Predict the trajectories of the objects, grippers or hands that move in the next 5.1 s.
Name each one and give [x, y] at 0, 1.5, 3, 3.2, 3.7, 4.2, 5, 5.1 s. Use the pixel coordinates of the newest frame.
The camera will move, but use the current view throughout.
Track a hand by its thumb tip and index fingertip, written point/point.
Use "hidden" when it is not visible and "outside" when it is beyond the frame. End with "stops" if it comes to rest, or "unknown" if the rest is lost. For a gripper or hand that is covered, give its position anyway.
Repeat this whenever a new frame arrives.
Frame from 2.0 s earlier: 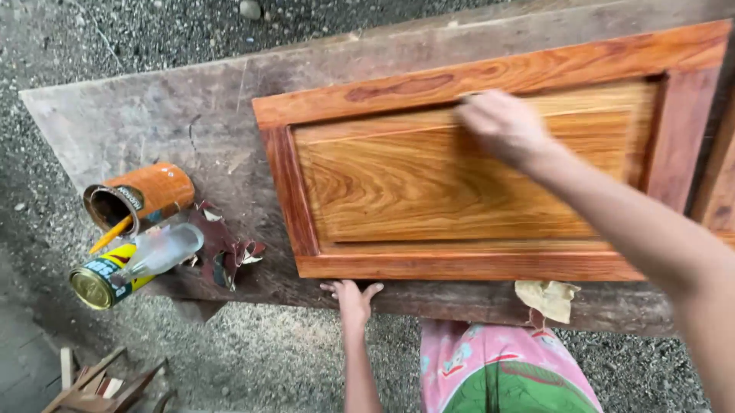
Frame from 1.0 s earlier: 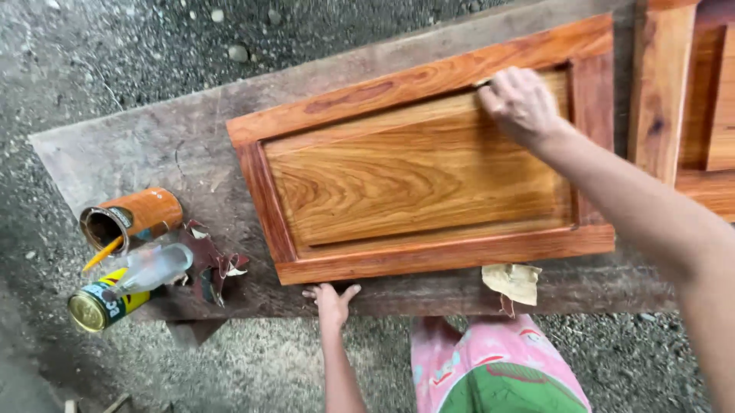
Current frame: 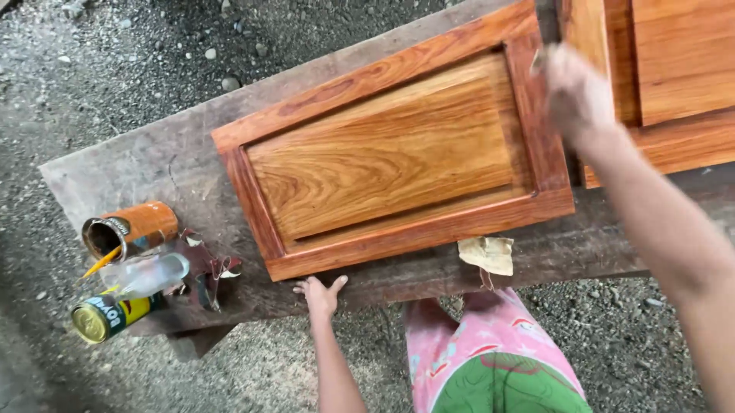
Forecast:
small folded piece of reddish-brown sandpaper: [537, 60] [515, 35] hidden [544, 161] [550, 168] [435, 216] [292, 275] [277, 276]
left hand: [344, 276]/[312, 281] [345, 276]/[308, 277] [342, 278]/[308, 281] [344, 277]/[311, 282] [344, 277]/[314, 281] [348, 275]/[309, 279] [282, 274]/[281, 255] [281, 281]/[279, 269]
right hand: [555, 70]/[543, 71] [503, 75]/[510, 44] [525, 152]/[528, 120] [542, 194]/[541, 166] [547, 199]/[546, 172] [523, 152]/[525, 121] [312, 262]/[312, 260] [300, 266]/[301, 263]

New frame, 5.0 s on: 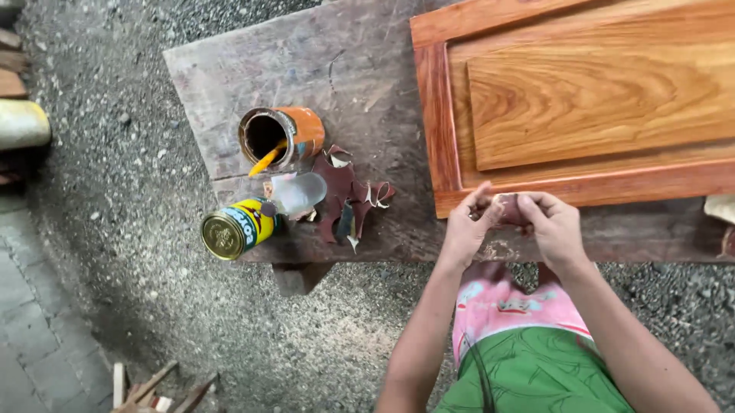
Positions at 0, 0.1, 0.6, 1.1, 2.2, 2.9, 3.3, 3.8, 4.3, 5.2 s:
small folded piece of reddish-brown sandpaper: [510, 209] [492, 207] [469, 76] [460, 56] [466, 50] [471, 84] [465, 58] [475, 118] [472, 118] [466, 103]
left hand: [501, 205]/[488, 184] [505, 212]/[497, 199] [469, 81]/[473, 73] [494, 92]/[460, 63] [494, 91]/[467, 60] [492, 119]/[472, 94] [497, 124]/[471, 111] [499, 139]/[474, 112] [488, 133]/[468, 110] [474, 119]/[466, 94]
right hand: [524, 198]/[520, 196] [509, 200]/[505, 198] [617, 134]/[615, 134] [647, 75]/[676, 58] [653, 72]/[681, 56] [651, 76]/[680, 56] [648, 75]/[680, 58] [649, 73]/[677, 56] [650, 74]/[680, 56] [639, 79]/[670, 59]

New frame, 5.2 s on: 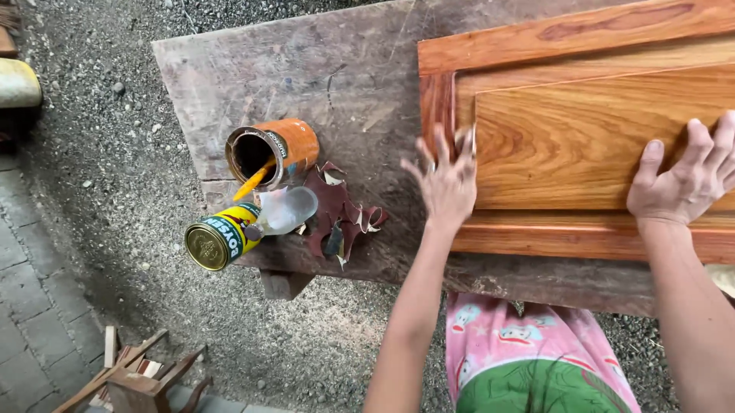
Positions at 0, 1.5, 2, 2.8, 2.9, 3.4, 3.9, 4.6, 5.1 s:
small folded piece of reddish-brown sandpaper: [466, 139] [479, 93] [470, 170] [470, 200] [465, 173] [469, 126] [472, 126] [463, 94] [460, 116]
left hand: [474, 157]/[468, 131] [501, 123]/[478, 92] [484, 204]/[467, 171] [488, 229]/[475, 196] [485, 202]/[466, 169] [482, 155]/[474, 140] [467, 132]/[476, 114] [426, 213]/[421, 204] [435, 227]/[420, 205]
right hand: [656, 142]/[693, 126] [680, 145]/[715, 127] [696, 217]/[729, 209] [561, 301]/[577, 285] [563, 301]/[580, 285] [568, 295]/[572, 284] [520, 211]/[523, 205] [479, 93]/[477, 101] [452, 116]/[447, 122]

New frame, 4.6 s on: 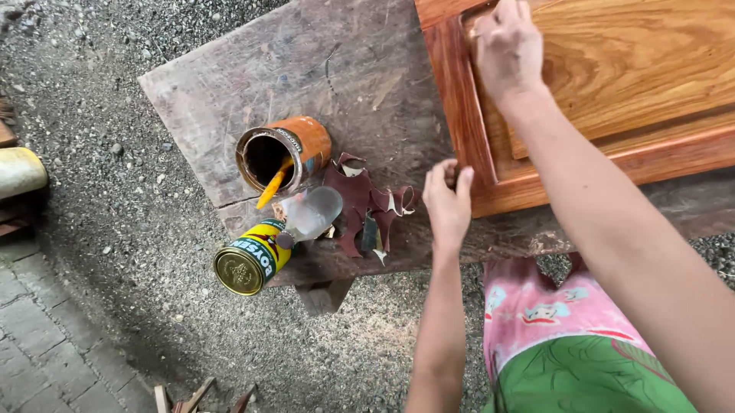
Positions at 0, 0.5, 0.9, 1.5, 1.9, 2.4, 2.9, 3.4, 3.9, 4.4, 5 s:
small folded piece of reddish-brown sandpaper: [475, 33] [477, 59] [478, 78] [480, 105] [474, 75] hidden hidden hidden [487, 166] [504, 119] hidden
left hand: [466, 170]/[457, 164] [477, 187]/[454, 167] [481, 208]/[452, 167] [482, 217]/[449, 165] [481, 217]/[448, 168] [481, 218]/[448, 170] [484, 219]/[450, 169] [484, 222]/[449, 171] [481, 222]/[449, 171] [483, 222]/[450, 171] [492, 219]/[453, 168]
right hand: [493, 27]/[492, 34] [469, 59]/[464, 68] [479, 77]/[475, 86] [483, 116]/[476, 111] [477, 80]/[473, 82] [522, 167]/[511, 170] [511, 124]/[496, 132] [529, 151]/[501, 168] [514, 175]/[497, 180] [521, 128]/[512, 130] [640, 149]/[614, 142]

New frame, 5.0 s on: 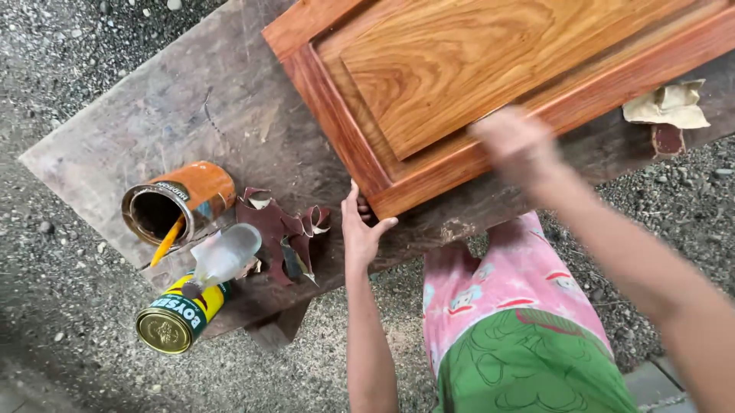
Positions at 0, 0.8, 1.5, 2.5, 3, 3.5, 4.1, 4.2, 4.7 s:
small folded piece of reddish-brown sandpaper: hidden hidden hidden [661, 44] [580, 84] [504, 121] [580, 80] [598, 71] [581, 102]
left hand: [397, 222]/[353, 183] [403, 210]/[358, 181] [401, 220]/[356, 183] [399, 216]/[350, 184] [437, 197]/[383, 171] [497, 151]/[482, 137] [550, 146]/[532, 126] [502, 168]/[483, 152] [421, 208]/[397, 200]
right hand: [502, 132]/[481, 130] [444, 154]/[439, 162] [415, 179]/[405, 179] [684, 40]/[662, 37] [522, 116]/[506, 114] [517, 137]/[506, 132] [582, 99]/[570, 95] [630, 72]/[619, 64] [606, 132]/[574, 123]

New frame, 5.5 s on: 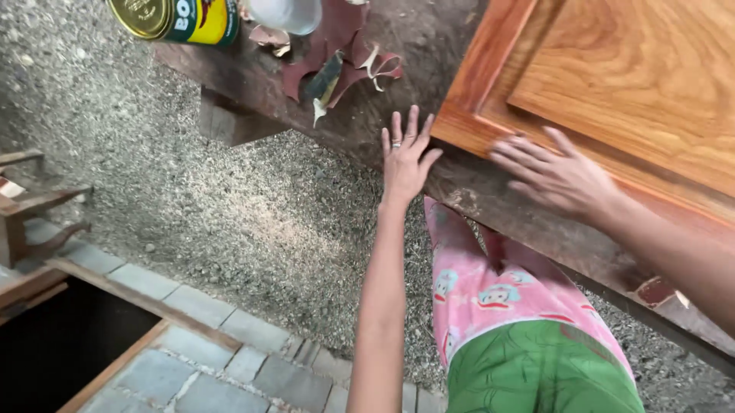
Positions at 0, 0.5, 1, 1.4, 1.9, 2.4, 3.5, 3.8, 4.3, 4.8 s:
small folded piece of reddish-brown sandpaper: [505, 145] [503, 142] [454, 113] [446, 116] [446, 108] [451, 115] [468, 115] [658, 219] hidden hidden
left hand: [441, 150]/[431, 117] [437, 149]/[428, 114] [439, 150]/[430, 115] [442, 150]/[433, 116] [438, 150]/[430, 116] [439, 151]/[433, 117] [438, 151]/[430, 115] [441, 150]/[431, 115] [440, 144]/[435, 113] [441, 132]/[446, 112]
right hand: [513, 190]/[490, 155] [505, 190]/[488, 154] [453, 163]/[437, 127] [443, 172]/[429, 128] [441, 174]/[429, 122] [444, 186]/[435, 127] [428, 179]/[438, 124] [594, 234]/[646, 215] [562, 185]/[639, 165] [493, 150]/[543, 119]

